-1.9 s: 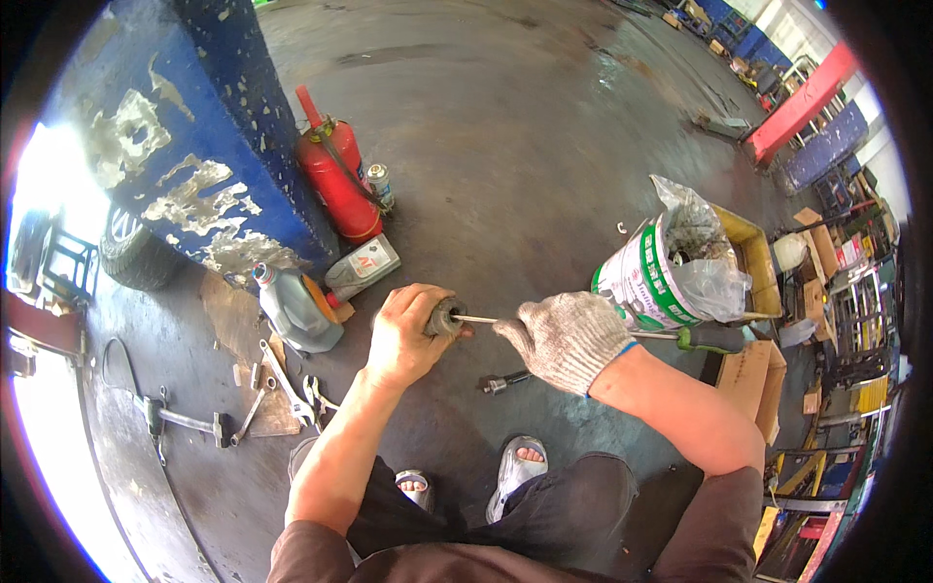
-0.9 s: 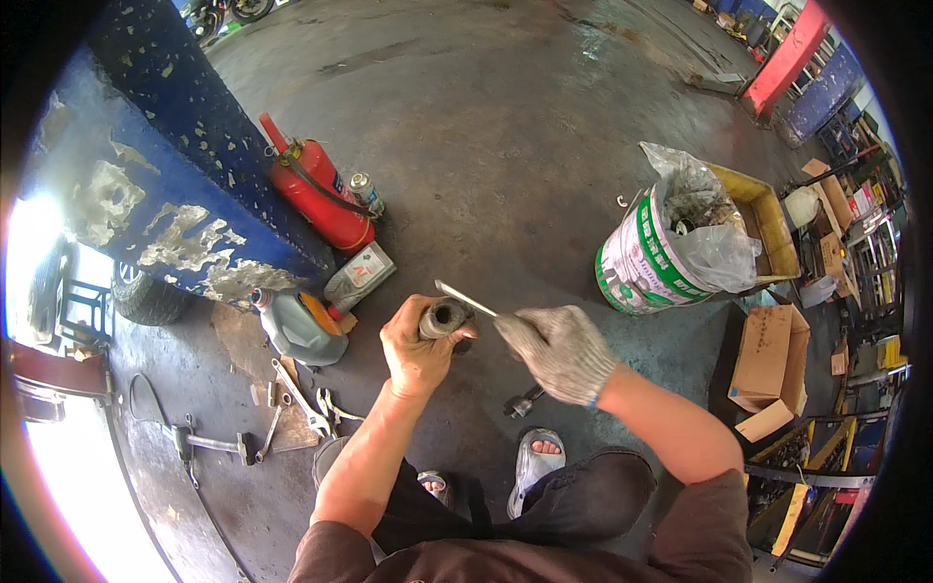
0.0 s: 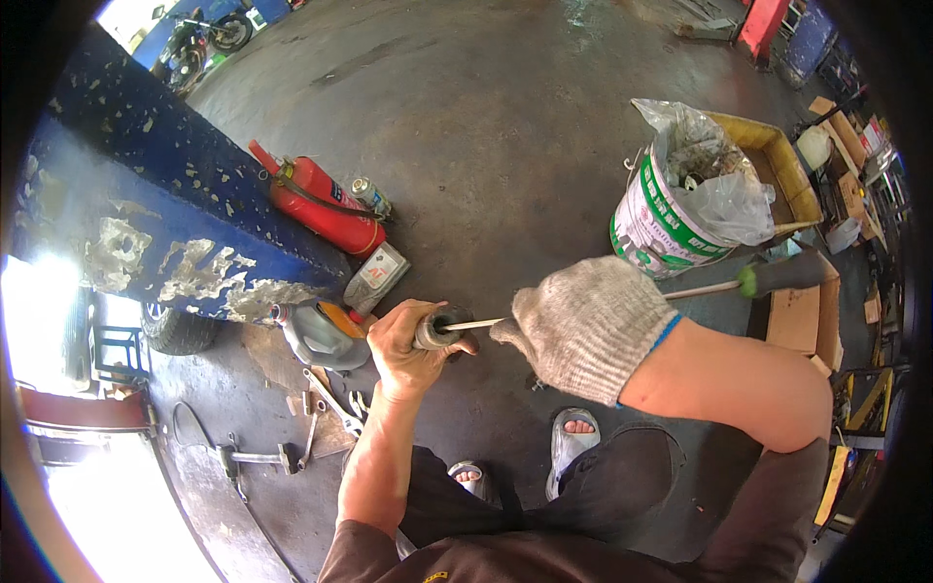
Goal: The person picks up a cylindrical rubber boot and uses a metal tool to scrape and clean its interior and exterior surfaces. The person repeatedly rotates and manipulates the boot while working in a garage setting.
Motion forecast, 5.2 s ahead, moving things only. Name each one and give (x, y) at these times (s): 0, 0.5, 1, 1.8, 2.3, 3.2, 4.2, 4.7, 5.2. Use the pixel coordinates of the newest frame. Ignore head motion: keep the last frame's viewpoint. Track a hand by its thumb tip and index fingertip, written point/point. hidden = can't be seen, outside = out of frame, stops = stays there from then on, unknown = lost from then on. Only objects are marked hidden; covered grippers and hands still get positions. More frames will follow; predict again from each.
black ribbed rubber boot: (440, 332) (447, 341) (460, 348) (443, 355) (434, 372) (460, 361) (478, 363) (482, 359) (474, 375)
long screwdriver with green and black handle: (627, 302) (609, 321) (615, 308) (620, 295) (650, 274) (573, 357) (570, 352) (602, 331) (604, 379)
left hand: (481, 343)/(440, 310) (487, 352)/(435, 321) (430, 319)/(428, 299) (419, 309)/(434, 306) (413, 322)/(439, 316) (426, 307)/(444, 311) (460, 306)/(467, 310) (447, 312)/(464, 310) (437, 311)/(467, 315)
right hand: (516, 336)/(543, 332) (495, 341)/(531, 338) (502, 319)/(538, 322) (523, 309)/(560, 314) (538, 324)/(550, 320) (500, 336)/(491, 334) (512, 333)/(519, 343) (562, 309)/(574, 320) (558, 338)/(572, 325)

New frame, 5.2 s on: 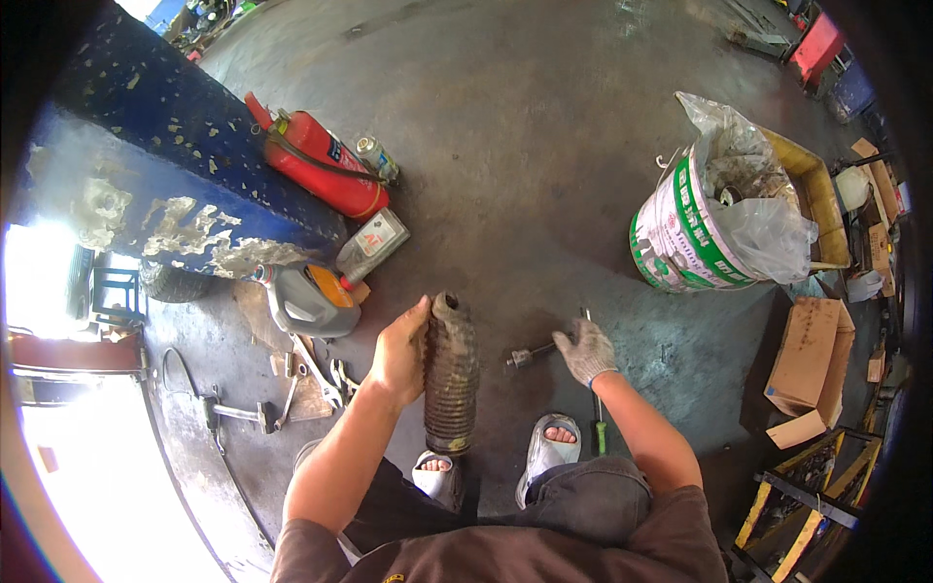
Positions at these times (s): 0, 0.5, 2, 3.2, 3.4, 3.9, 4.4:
black ribbed rubber boot: (450, 375) (499, 363) (502, 361) (494, 345) (497, 352) (492, 323) (493, 333)
left hand: (420, 297)/(454, 306) (504, 340)/(486, 316) (493, 325)/(497, 332) (484, 360)/(486, 319) (493, 369)/(497, 329) (477, 334)/(432, 293) (481, 320)/(455, 309)
right hand: (555, 338)/(573, 325) (484, 371)/(495, 349) (491, 391)/(514, 358) (503, 364)/(523, 340) (500, 366)/(519, 342) (512, 353)/(533, 317) (516, 354)/(542, 308)

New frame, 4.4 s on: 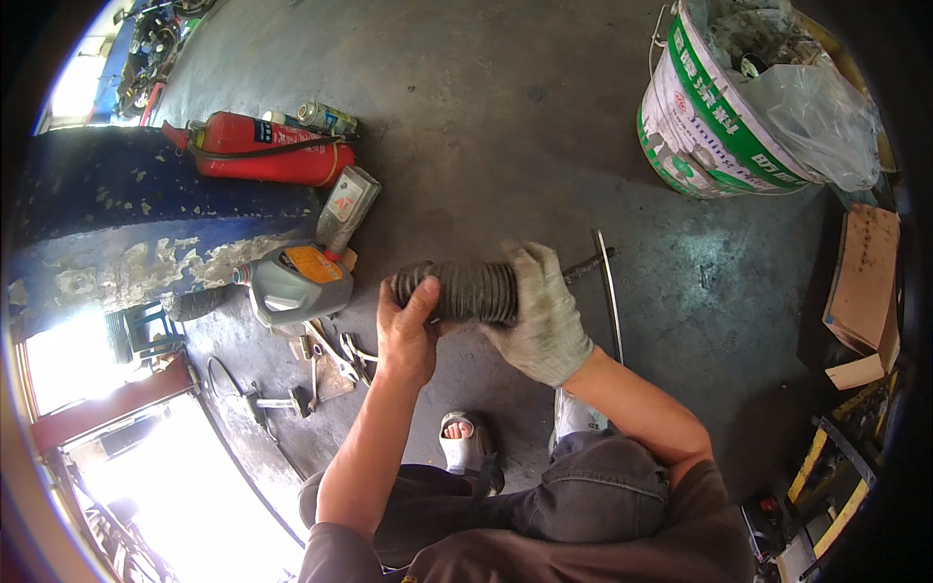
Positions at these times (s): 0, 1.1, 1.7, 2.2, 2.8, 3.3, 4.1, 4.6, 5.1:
black ribbed rubber boot: (461, 291) (472, 292) (481, 292) (490, 293) (489, 288) (497, 300) (496, 308) (493, 303) (488, 288)
left hand: (437, 281)/(418, 267) (463, 292)/(441, 266) (472, 266)/(458, 274) (484, 267)/(467, 270) (496, 305)/(464, 274) (514, 338)/(469, 282) (461, 273)/(487, 286) (446, 271)/(477, 271) (459, 292)/(450, 262)
right hand: (497, 312)/(517, 249) (510, 286)/(494, 280) (506, 286)/(495, 293) (515, 287)/(501, 285) (505, 301)/(496, 281) (497, 306)/(487, 295) (486, 326)/(480, 310) (487, 321)/(483, 302) (508, 297)/(497, 279)

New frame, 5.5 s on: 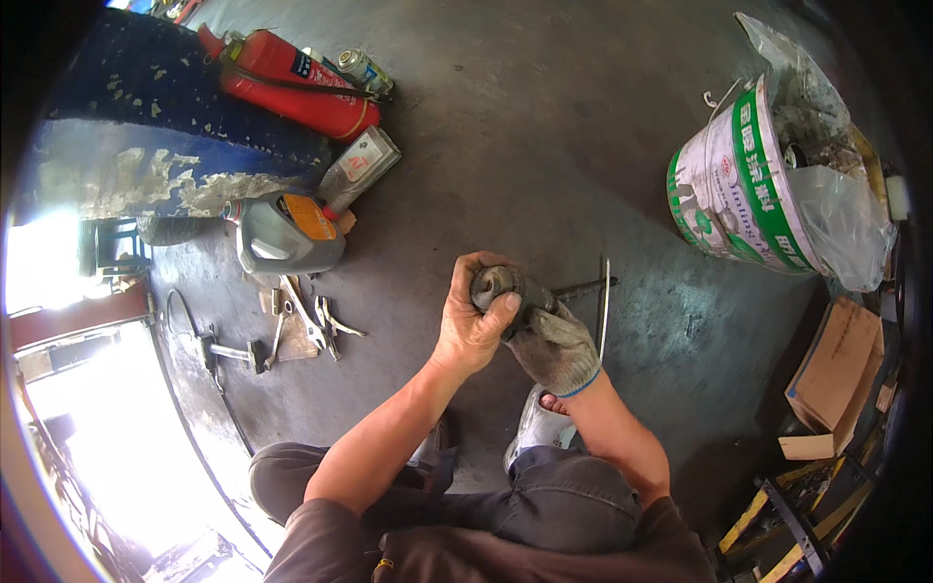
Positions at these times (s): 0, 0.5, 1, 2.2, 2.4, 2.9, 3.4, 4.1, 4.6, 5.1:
black ribbed rubber boot: (510, 297) (518, 309) (516, 317) (503, 306) (495, 301) (499, 311) (512, 315) (500, 314) (466, 330) (417, 305)
dark metal tie rod with ball joint: (570, 290) (570, 290) (570, 290) (570, 290) (570, 290) (570, 290) (570, 290) (570, 290) (570, 290) (500, 339)
left hand: (515, 297)/(497, 259) (524, 316)/(513, 273) (527, 333)/(520, 289) (521, 317)/(498, 276) (510, 309)/(486, 265) (505, 328)/(498, 278) (512, 340)/(509, 279) (514, 348)/(492, 281) (462, 292)/(465, 293) (378, 280)/(409, 279)
right hand: (539, 315)/(505, 284) (532, 358)/(506, 306) (522, 342)/(509, 311) (537, 307)/(508, 297) (537, 297)/(509, 289) (513, 307)/(489, 291) (496, 328)/(493, 302) (505, 313)/(500, 299) (507, 324)/(526, 290) (510, 352)/(520, 335)

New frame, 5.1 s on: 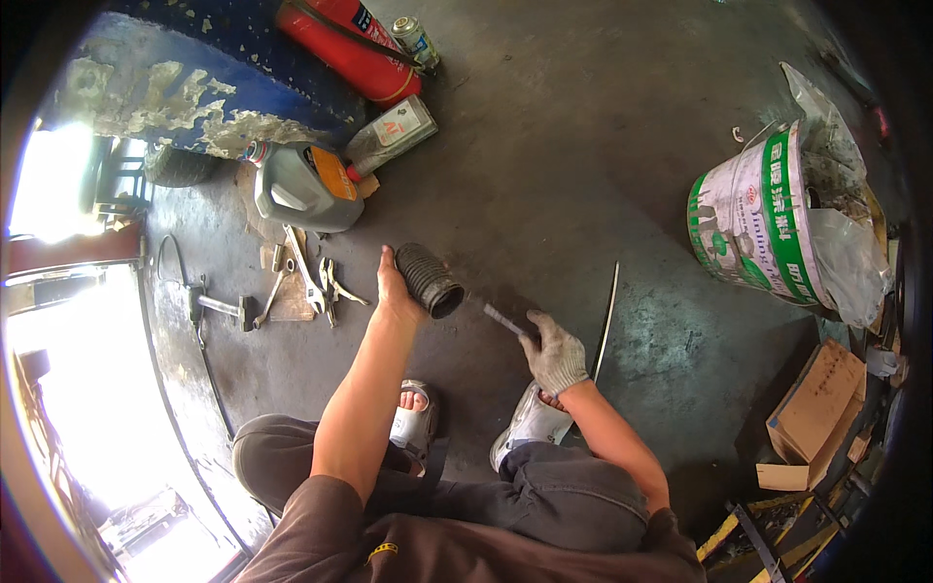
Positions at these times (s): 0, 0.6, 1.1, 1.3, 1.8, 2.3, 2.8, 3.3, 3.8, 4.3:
black ribbed rubber boot: (429, 280) (444, 280) (440, 277) (427, 270) (427, 264) (435, 267) (437, 262) (448, 294) (473, 308) (488, 305)
dark metal tie rod with ball joint: (510, 325) (485, 312) (499, 303) (502, 303) hidden hidden hidden hidden (499, 319) (509, 327)
left hand: (394, 248)/(425, 253) (408, 247)/(441, 249) (414, 258)/(443, 247) (406, 253)/(431, 239) (412, 250)/(440, 237) (416, 249)/(447, 236) (422, 256)/(451, 242) (429, 274)/(457, 265) (446, 274)/(467, 276) (442, 268)/(461, 269)
right hand: (518, 340)/(530, 326) (501, 329)/(504, 314) (491, 315)/(502, 306) (484, 322)/(497, 310) (471, 316)/(485, 306) (481, 316)/(494, 305) (501, 300)/(503, 294) (496, 324)/(494, 310) (503, 325)/(506, 317) (520, 336)/(523, 328)

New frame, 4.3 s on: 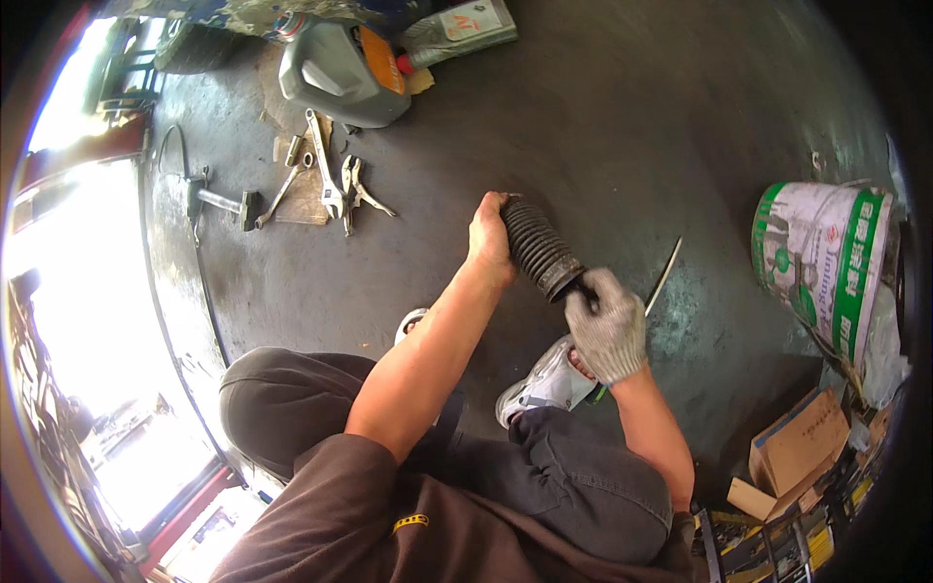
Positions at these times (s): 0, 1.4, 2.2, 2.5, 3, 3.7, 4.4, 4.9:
black ribbed rubber boot: (539, 246) (659, 348) (655, 326) (654, 329) (659, 350) (618, 265) (601, 269) (621, 268)
dark metal tie rod with ball joint: (580, 287) hidden hidden hidden hidden (621, 313) hidden hidden
left hand: (496, 192)/(516, 198) (671, 391)/(681, 302) (661, 342)/(665, 258) (666, 351)/(671, 273) (667, 391)/(675, 307) (643, 283)/(635, 218) (633, 307)/(649, 267) (633, 292)/(633, 255)
right hand: (579, 294)/(583, 286) (633, 343)/(644, 331) (635, 332)/(636, 310) (626, 334)/(632, 314) (633, 336)/(635, 314) (610, 310)/(620, 309) (654, 283)/(637, 262) (649, 281)/(638, 249)

